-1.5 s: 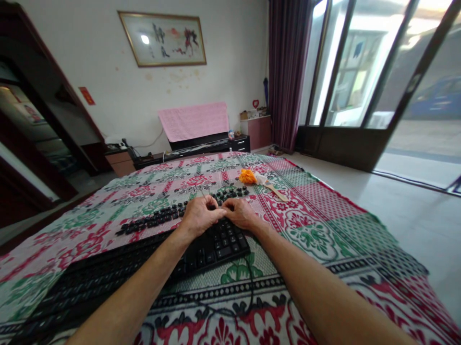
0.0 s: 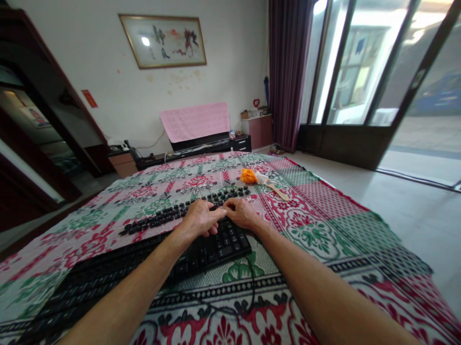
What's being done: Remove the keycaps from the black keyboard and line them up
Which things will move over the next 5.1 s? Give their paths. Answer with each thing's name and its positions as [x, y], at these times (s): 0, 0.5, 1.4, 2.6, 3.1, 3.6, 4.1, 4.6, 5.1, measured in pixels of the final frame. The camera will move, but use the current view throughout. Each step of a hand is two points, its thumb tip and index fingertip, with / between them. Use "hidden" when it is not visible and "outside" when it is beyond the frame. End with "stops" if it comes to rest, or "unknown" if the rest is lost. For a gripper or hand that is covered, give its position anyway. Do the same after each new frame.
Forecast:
small black-handled prying tool: [212, 208] [211, 210] [210, 208] [200, 199] [205, 202] [193, 199] [194, 203] [197, 202] [198, 202]
black keycap: hidden hidden hidden hidden [218, 211] [234, 198] [232, 204] [234, 200] hidden
left hand: [225, 212]/[219, 216] [221, 215]/[220, 220] [220, 217]/[217, 220] [212, 199]/[210, 206] [214, 200]/[214, 206] [205, 194]/[204, 201] [207, 198]/[206, 204] [209, 198]/[209, 204] [212, 200]/[211, 206]
right hand: [225, 209]/[225, 213] [226, 208]/[225, 212] [226, 208]/[225, 212] [218, 214]/[214, 213] [222, 213]/[214, 210] [234, 202]/[234, 201] [236, 204]/[238, 206] [233, 202]/[236, 199] [234, 200]/[237, 201]

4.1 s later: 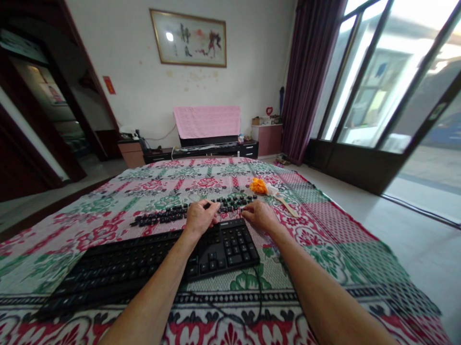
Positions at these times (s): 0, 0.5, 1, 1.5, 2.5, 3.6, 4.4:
small black-handled prying tool: [207, 206] [210, 205] [212, 205] [227, 215] [231, 213] [235, 213] [213, 206]
left hand: [220, 203]/[218, 208] [223, 203]/[221, 208] [226, 205]/[223, 211] [239, 218]/[236, 224] [238, 219]/[235, 223] [242, 222]/[236, 217] [221, 212]/[221, 215]
right hand: [245, 212]/[246, 214] [242, 210]/[244, 207] [244, 208]/[246, 208] [242, 216]/[243, 218] [240, 216]/[242, 216] [239, 218]/[241, 216] [235, 223]/[227, 216]

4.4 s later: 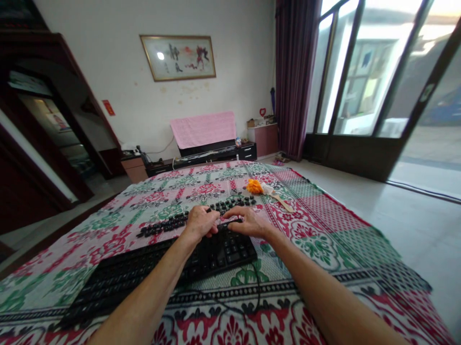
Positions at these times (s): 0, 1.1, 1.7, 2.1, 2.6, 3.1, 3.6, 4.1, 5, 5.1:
small black-handled prying tool: [210, 211] [208, 214] [207, 215] [209, 215] [212, 215] [231, 220] [237, 215] [235, 217] [241, 217] [234, 218]
black keycap: [239, 220] [249, 211] [244, 207] [245, 207] hidden hidden hidden hidden hidden hidden
left hand: [218, 216]/[218, 218] [220, 210]/[219, 216] [218, 210]/[218, 216] [219, 211]/[219, 217] [223, 212]/[222, 218] [242, 220]/[240, 226] [243, 222]/[242, 223] [247, 221]/[244, 222] [250, 224]/[249, 226] [247, 222]/[245, 226]
right hand: [231, 225]/[224, 219] [250, 215]/[249, 212] [246, 211]/[246, 209] [247, 209]/[246, 206] [246, 209]/[246, 209] [243, 219]/[237, 221] [242, 220]/[237, 221] [242, 220]/[235, 219] [243, 222]/[241, 225] [242, 220]/[237, 223]

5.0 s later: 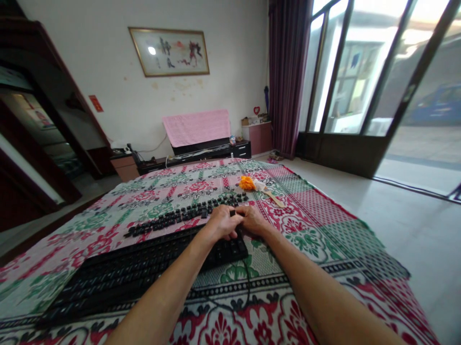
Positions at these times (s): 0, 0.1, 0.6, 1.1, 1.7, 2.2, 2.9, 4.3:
small black-handled prying tool: [232, 213] [225, 214] [232, 225] [207, 210] [199, 209] stops
black keycap: hidden hidden hidden [230, 219] [224, 214] [243, 208] [243, 204] [245, 201]
left hand: [241, 219]/[240, 222] [238, 218]/[237, 222] [239, 224]/[238, 231] [220, 207]/[217, 214] [209, 205]/[209, 213] [211, 206]/[210, 212] [212, 207]/[212, 213] [210, 205]/[209, 210]
right hand: [235, 218]/[232, 221] [233, 216]/[229, 219] [232, 216]/[230, 223] [235, 213]/[228, 212] [228, 214]/[227, 212] [250, 212]/[247, 211] [244, 206]/[245, 205] [249, 198]/[249, 202]

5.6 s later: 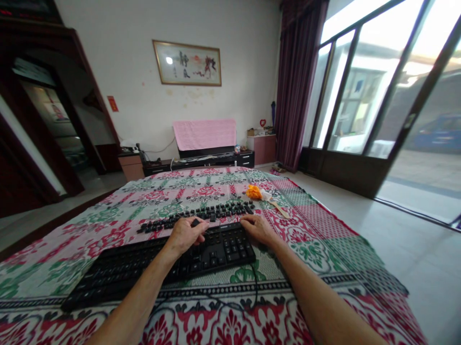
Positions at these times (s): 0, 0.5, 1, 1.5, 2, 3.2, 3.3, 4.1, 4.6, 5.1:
small black-handled prying tool: [196, 222] [216, 220] [217, 221] [224, 222] [241, 216] [238, 221] [238, 221] [240, 218] [236, 221] [246, 213]
left hand: [210, 223]/[207, 227] [228, 223]/[226, 224] [227, 227]/[225, 218] [228, 226]/[227, 232] [224, 225]/[225, 223] [220, 224]/[222, 229] [219, 224]/[222, 228] [219, 226]/[223, 230] stops
right hand: [244, 222]/[239, 225] [244, 226]/[239, 225] [236, 218]/[231, 214] [227, 219]/[224, 221] [242, 222]/[237, 222] [237, 229]/[238, 236] [234, 226]/[237, 235] [237, 224]/[240, 234] [235, 224]/[239, 230] [241, 220]/[242, 229]

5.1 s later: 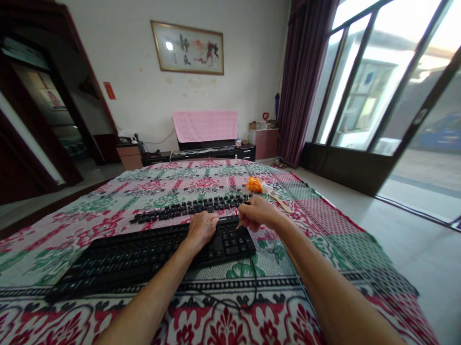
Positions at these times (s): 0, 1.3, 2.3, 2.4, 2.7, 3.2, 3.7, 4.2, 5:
small black-handled prying tool: [245, 205] [251, 196] [261, 201] stops
left hand: [216, 218]/[217, 225] [231, 226]/[225, 230] [241, 212]/[245, 212] [241, 212]/[244, 212] [242, 212]/[246, 212] [242, 211]/[245, 212] [243, 208]/[246, 209] stops
right hand: [239, 213]/[240, 222] [243, 201]/[244, 210] [256, 203]/[258, 211] stops

